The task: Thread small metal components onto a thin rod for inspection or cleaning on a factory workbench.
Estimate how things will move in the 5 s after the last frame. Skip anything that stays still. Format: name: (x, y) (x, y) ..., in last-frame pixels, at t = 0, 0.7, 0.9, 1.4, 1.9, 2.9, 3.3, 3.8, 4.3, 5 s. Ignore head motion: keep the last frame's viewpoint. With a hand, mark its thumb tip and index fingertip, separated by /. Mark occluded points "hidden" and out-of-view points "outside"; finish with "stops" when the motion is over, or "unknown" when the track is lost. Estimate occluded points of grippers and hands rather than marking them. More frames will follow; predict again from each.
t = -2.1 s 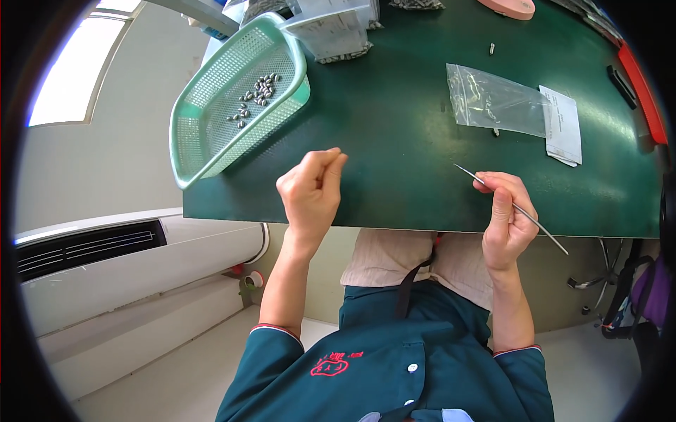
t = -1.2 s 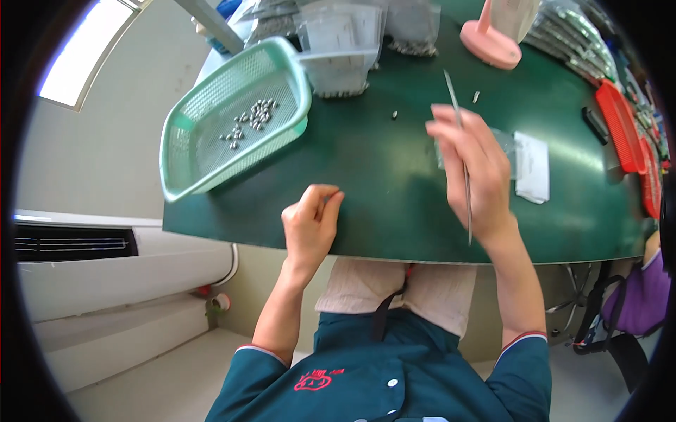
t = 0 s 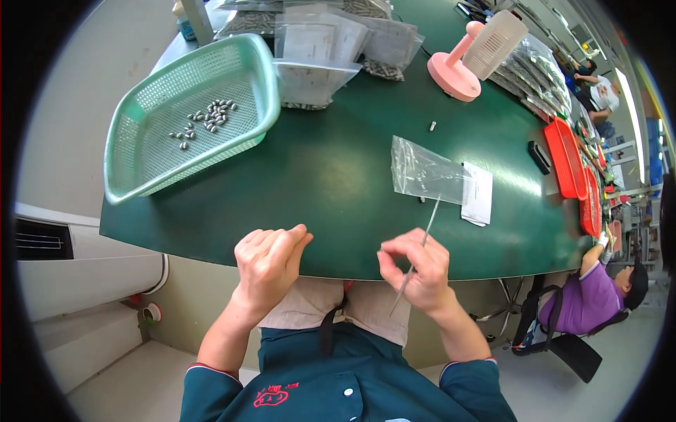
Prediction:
thin metal needle file: (416, 256) (437, 341) (430, 347) (428, 344) (430, 348) (436, 337) (444, 330) (439, 332) (452, 336) (445, 341)
small silver metal component: hidden (414, 329) (411, 334) (409, 331) (411, 333) (414, 339) (421, 326) (418, 327) (407, 313) (406, 315)
handful of small metal components: hidden hidden hidden hidden hidden hidden hidden (399, 318) (392, 313) (384, 307)
left hand: (303, 235)/(297, 239) (393, 321)/(401, 322) (396, 328)/(403, 330) (397, 325)/(403, 330) (399, 328)/(404, 334) (198, 143)/(193, 145) (283, 225)/(288, 231) (414, 321)/(417, 328) (399, 308)/(406, 312) (399, 312)/(403, 312)
right hand: (382, 253)/(388, 249) (413, 335)/(417, 329) (411, 338)/(411, 333) (410, 334)/(410, 329) (414, 335)/(410, 331) (413, 336)/(413, 336) (419, 324)/(418, 323) (416, 329)/(418, 325) (445, 343)/(447, 317) (425, 338)/(426, 327)

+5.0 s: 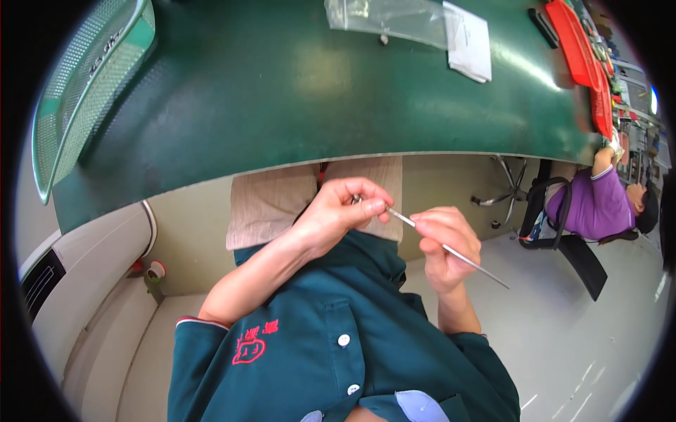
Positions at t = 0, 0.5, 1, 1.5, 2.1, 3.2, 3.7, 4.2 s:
thin metal needle file: (446, 248) (457, 250) (436, 209) (415, 149) (378, 84) (401, 122) (399, 120) (360, 150)
small silver metal component: (388, 208) (375, 196) (312, 158) (290, 141) (262, 129) hidden hidden (215, 131)
handful of small metal components: (356, 198) (336, 191) (290, 175) (237, 157) (213, 147) hidden hidden hidden
left hand: (378, 203)/(385, 202) (366, 185)/(371, 194) (290, 143)/(311, 163) (253, 127)/(272, 148) (225, 120)/(246, 136) (177, 93)/(175, 93) (171, 115)/(164, 121) (194, 129)/(190, 128)
right hand: (416, 244)/(417, 226) (430, 243)/(419, 222) (383, 202)/(373, 178) (329, 156)/(331, 145) (302, 94)/(297, 109) (364, 107)/(353, 111) (370, 106)/(354, 107) (341, 160)/(336, 146)

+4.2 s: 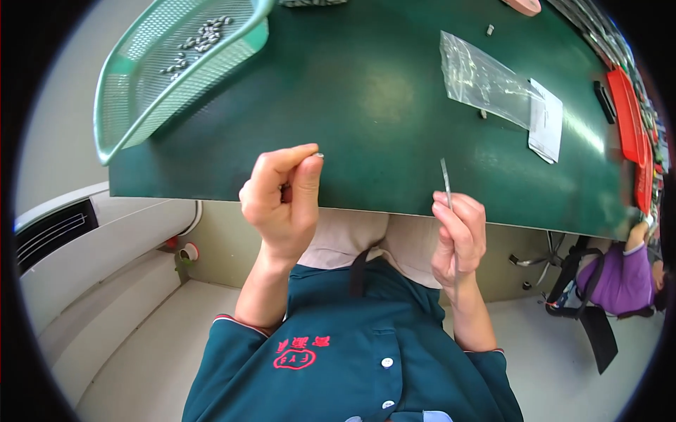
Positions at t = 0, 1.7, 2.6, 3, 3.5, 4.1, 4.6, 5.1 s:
thin metal needle file: (451, 211) (507, 297) (543, 250) (512, 141) (517, 158) (510, 250) (493, 261) (489, 261)
small silver metal component: (319, 155) (446, 162) (446, 162) (457, 191) (467, 226) (476, 262) (469, 275) (466, 272)
left hand: (311, 153)/(308, 152) (456, 261)/(464, 265) (450, 277)/(449, 278) (109, 80)/(109, 71) (130, 59)/(125, 62) (465, 260)/(463, 279) (464, 267)/(463, 278) (460, 265)/(462, 275)
right hand: (433, 216)/(433, 203) (481, 280)/(485, 275) (523, 265)/(514, 262) (509, 148)/(512, 138) (511, 164)/(514, 159) (474, 265)/(476, 258) (472, 276)/(468, 269) (468, 275)/(466, 266)

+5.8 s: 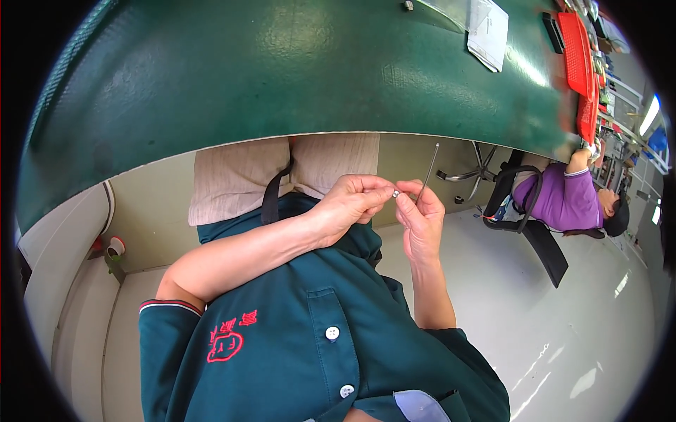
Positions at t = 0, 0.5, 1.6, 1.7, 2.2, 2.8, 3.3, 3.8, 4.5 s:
thin metal needle file: (427, 179) (429, 188) (459, 178) (462, 176) (413, 184) (403, 196) (440, 194) (428, 195) (468, 189)
small silver metal component: hidden hidden hidden hidden (387, 188) (390, 197) (412, 198) (403, 196) (408, 199)
right hand: (397, 198)/(397, 188) (392, 203)/(400, 189) (431, 185)/(427, 189) (433, 182)/(429, 186) (398, 193)/(402, 182) (392, 199)/(397, 190) (408, 201)/(414, 194) (400, 200)/(405, 191) (458, 201)/(450, 211)

